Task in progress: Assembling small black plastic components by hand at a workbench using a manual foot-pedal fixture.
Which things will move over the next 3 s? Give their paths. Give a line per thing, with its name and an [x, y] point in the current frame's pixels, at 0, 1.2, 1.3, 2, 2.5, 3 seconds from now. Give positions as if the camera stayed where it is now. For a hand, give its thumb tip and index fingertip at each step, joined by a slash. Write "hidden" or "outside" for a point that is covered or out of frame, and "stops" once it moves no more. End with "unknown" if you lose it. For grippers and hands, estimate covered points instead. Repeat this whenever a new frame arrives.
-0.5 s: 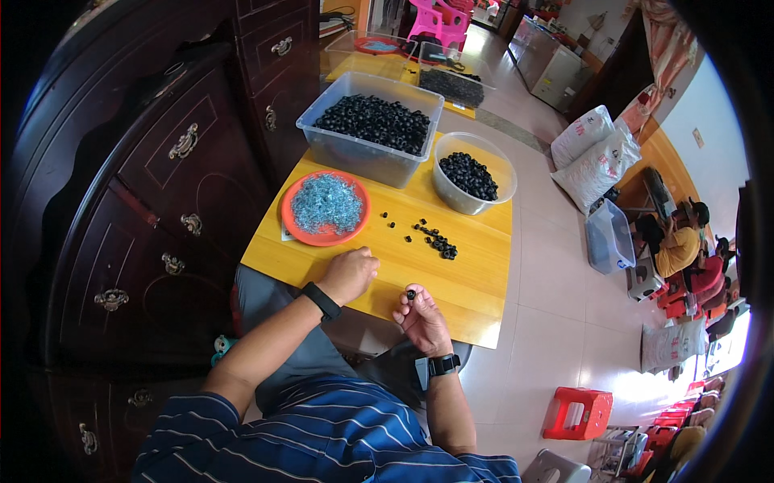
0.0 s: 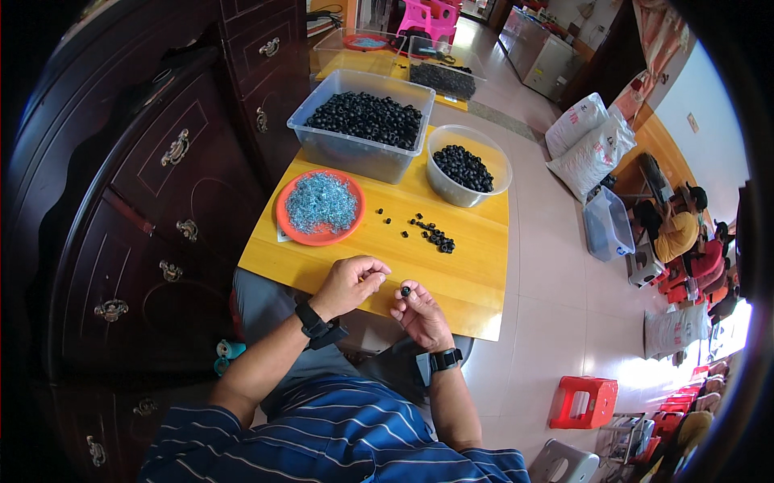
small black plastic component: [405, 291] [396, 296] [396, 297] [390, 304] [390, 326] [390, 327]
left hand: [382, 277]/[384, 274] [389, 296]/[391, 291] [389, 296]/[389, 292] [384, 309]/[384, 299] [386, 336]/[395, 321] [389, 337]/[393, 322]
right hand: [414, 292]/[405, 286] [405, 296]/[396, 290] [405, 297]/[397, 291] [400, 302]/[391, 293] [396, 321]/[398, 314] [394, 326]/[399, 320]

